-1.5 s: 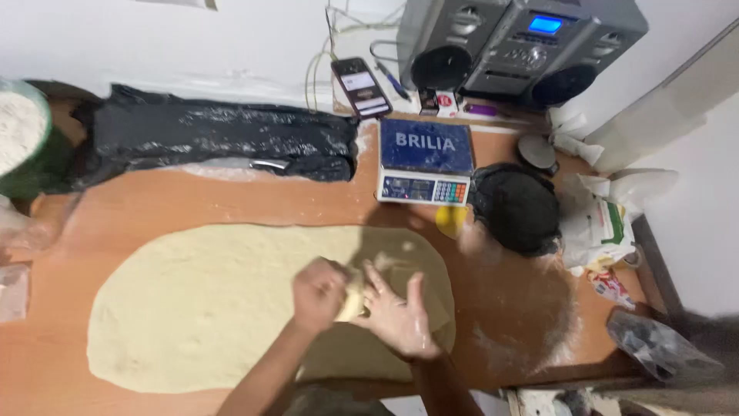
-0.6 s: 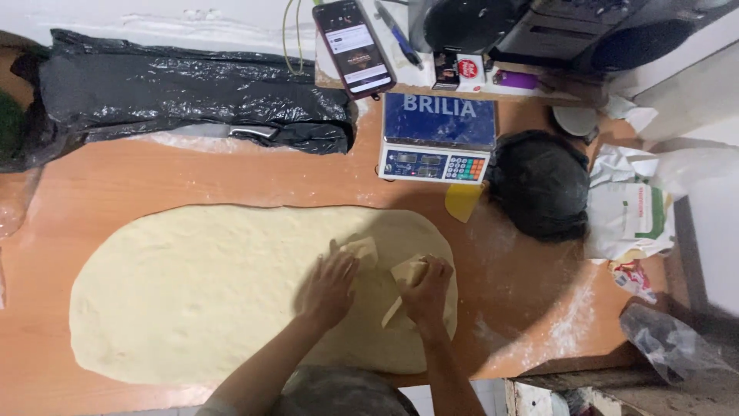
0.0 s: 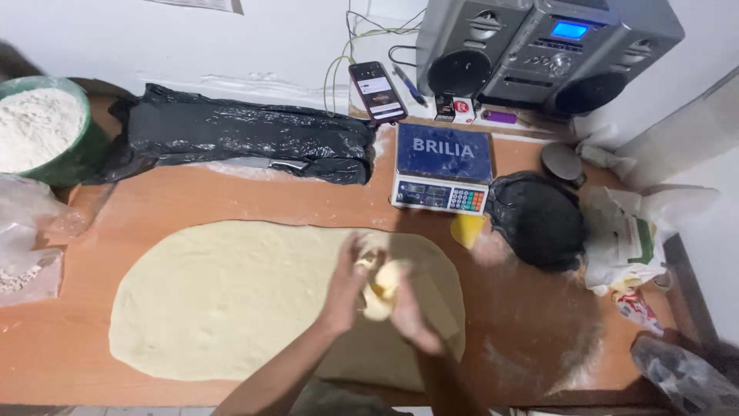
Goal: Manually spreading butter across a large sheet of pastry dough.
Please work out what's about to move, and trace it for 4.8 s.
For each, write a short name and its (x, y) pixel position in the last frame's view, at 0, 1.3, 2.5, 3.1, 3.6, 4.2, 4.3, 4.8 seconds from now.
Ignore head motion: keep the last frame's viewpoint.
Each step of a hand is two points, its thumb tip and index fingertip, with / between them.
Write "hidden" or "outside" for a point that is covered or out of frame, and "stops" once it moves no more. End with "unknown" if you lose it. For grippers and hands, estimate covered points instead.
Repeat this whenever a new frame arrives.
pale yellow butter piece: (379, 289) (386, 295) (394, 272) (413, 256) (375, 264) (393, 280) (406, 290) (366, 320)
left hand: (358, 263)/(348, 232) (355, 251)/(368, 248) (395, 290)/(393, 255) (424, 275)/(402, 209) (391, 273)/(392, 246) (398, 319)/(380, 244) (386, 290)/(373, 242) (364, 276)/(377, 262)
right hand: (407, 263)/(389, 259) (415, 314)/(420, 250) (431, 261)/(411, 253) (449, 253)/(444, 243) (385, 304)/(408, 232) (396, 259)/(389, 255) (434, 256)/(415, 258) (371, 279)/(389, 231)

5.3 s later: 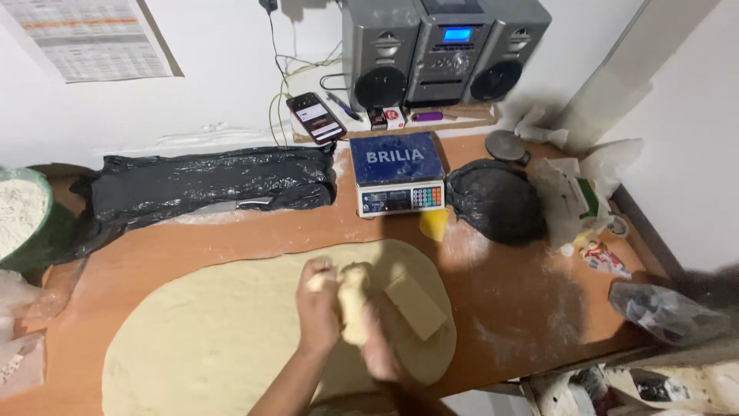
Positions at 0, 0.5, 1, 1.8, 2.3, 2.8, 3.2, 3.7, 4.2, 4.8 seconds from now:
pale yellow butter piece: (352, 303) (377, 305) (373, 297) (371, 305) (373, 293) (363, 312) (358, 302) (396, 299) (368, 311) (371, 312)
left hand: (334, 279)/(335, 268) (390, 309)/(388, 285) (360, 284)/(368, 242) (364, 283)/(386, 266) (355, 274)/(359, 259) (362, 278)/(375, 276) (343, 272)/(348, 287) (406, 312)/(396, 268) (352, 275)/(366, 284) (373, 274)/(391, 280)
right hand: (375, 306)/(354, 283) (414, 277)/(396, 281) (394, 300)/(402, 236) (383, 295)/(411, 237) (397, 295)/(381, 278) (383, 269)/(385, 248) (389, 282)/(372, 257) (426, 278)/(409, 277) (395, 282)/(364, 264) (387, 285)/(386, 281)

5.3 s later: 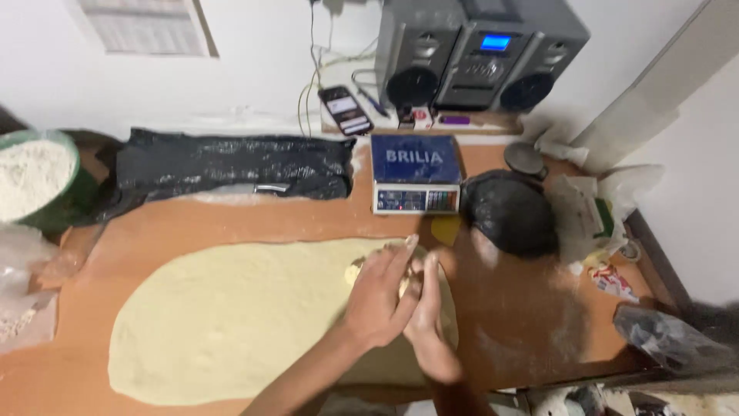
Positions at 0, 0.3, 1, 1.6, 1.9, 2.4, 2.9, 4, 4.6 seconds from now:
pale yellow butter piece: (406, 281) (412, 287) (397, 295) (404, 289) (385, 288) (406, 294) (362, 299) (384, 290) (365, 318)
left hand: (412, 287)/(411, 240) (427, 300)/(415, 238) (382, 261)/(403, 261) (412, 272)/(398, 219) (400, 274)/(400, 285) (421, 302)/(415, 249) (381, 278)/(385, 265) (373, 271)/(383, 272) (355, 300)/(359, 313)
right hand: (433, 261)/(400, 248) (425, 260)/(409, 261) (423, 254)/(410, 258) (440, 263)/(418, 248) (436, 271)/(409, 241) (432, 267)/(414, 269) (345, 332)/(362, 256) (394, 285)/(395, 254) (355, 331)/(368, 295)

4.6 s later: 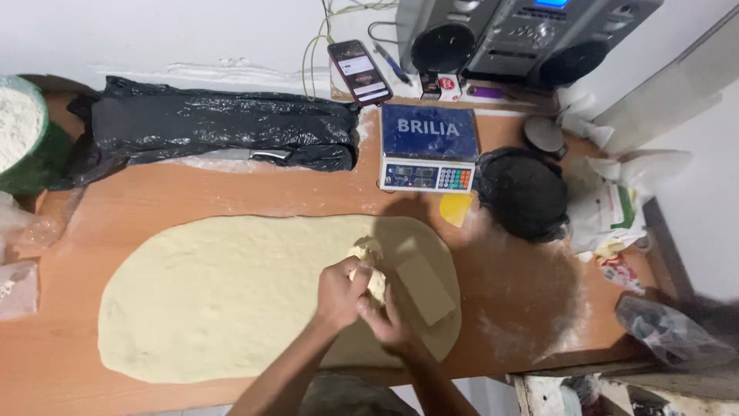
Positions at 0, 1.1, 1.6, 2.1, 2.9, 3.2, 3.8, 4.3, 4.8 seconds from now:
pale yellow butter piece: (373, 283) (414, 252) (405, 271) stops
pale yellow butter piece: (425, 289) (455, 297) (409, 290) (397, 337) (399, 344) (425, 343) (410, 344) outside outside
left hand: (364, 266)/(367, 277) (394, 274)/(407, 257) (396, 281)/(386, 264) (385, 282)/(409, 284) (379, 293)/(347, 250) (411, 313)/(400, 283) (365, 312)/(366, 277) (364, 372)/(391, 309) (329, 357)/(340, 344)
right hand: (363, 297)/(376, 258) (444, 318)/(440, 300) (386, 313)/(393, 297) (385, 320)/(407, 276) (389, 298)/(399, 274) (392, 289)/(398, 286) (391, 278)/(401, 262) (398, 338)/(378, 283) (287, 355)/(292, 335)

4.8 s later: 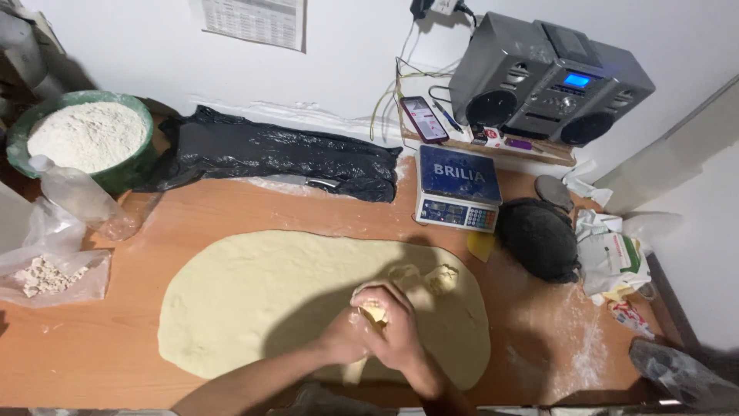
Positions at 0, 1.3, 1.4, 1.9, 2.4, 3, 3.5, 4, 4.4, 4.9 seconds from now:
pale yellow butter piece: (372, 314) (401, 283) (407, 268) (389, 272) (410, 270) (398, 266) (402, 270) (441, 269) (419, 272) (402, 273)
left hand: (380, 339)/(389, 328) (384, 259)/(380, 231) (396, 269)/(385, 224) (407, 314)/(411, 275) (383, 270)/(380, 245) (371, 220)/(391, 218) (376, 236)/(395, 246) (432, 245)/(428, 220) (424, 272)/(414, 243) (397, 284)/(388, 264)
right hand: (355, 316)/(358, 301) (400, 276)/(406, 263) (431, 257)/(422, 253) (419, 265)/(425, 230) (390, 269)/(426, 237) (475, 252)/(448, 241) (379, 285)/(426, 236) (437, 250)/(436, 240) (432, 254)/(432, 227) (418, 257)/(409, 247)

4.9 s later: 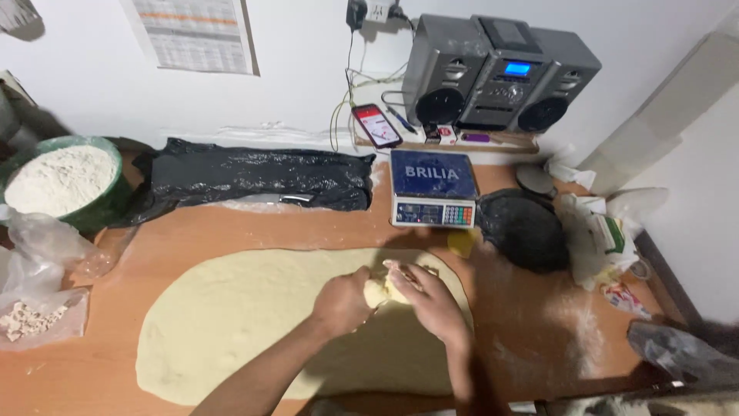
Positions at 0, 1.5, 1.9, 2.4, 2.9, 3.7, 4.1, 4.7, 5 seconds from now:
pale yellow butter piece: (383, 290) (372, 278) (367, 302) (368, 278) (397, 270) (381, 302) (412, 303) (399, 316) (409, 323)
left hand: (379, 302)/(370, 281) (325, 227)/(341, 238) (366, 269)/(386, 270) (350, 255)/(359, 236) (394, 296)/(371, 216) (380, 319)/(385, 305) (418, 335)/(387, 269) (386, 283)/(384, 227) (386, 276)/(399, 235)
right hand: (395, 274)/(389, 264) (410, 282)/(406, 263) (383, 298)/(392, 234) (374, 261)/(387, 237) (396, 274)/(386, 230) (370, 300)/(404, 256) (457, 265)/(446, 273) (409, 295)/(414, 274) (419, 280)/(412, 279)

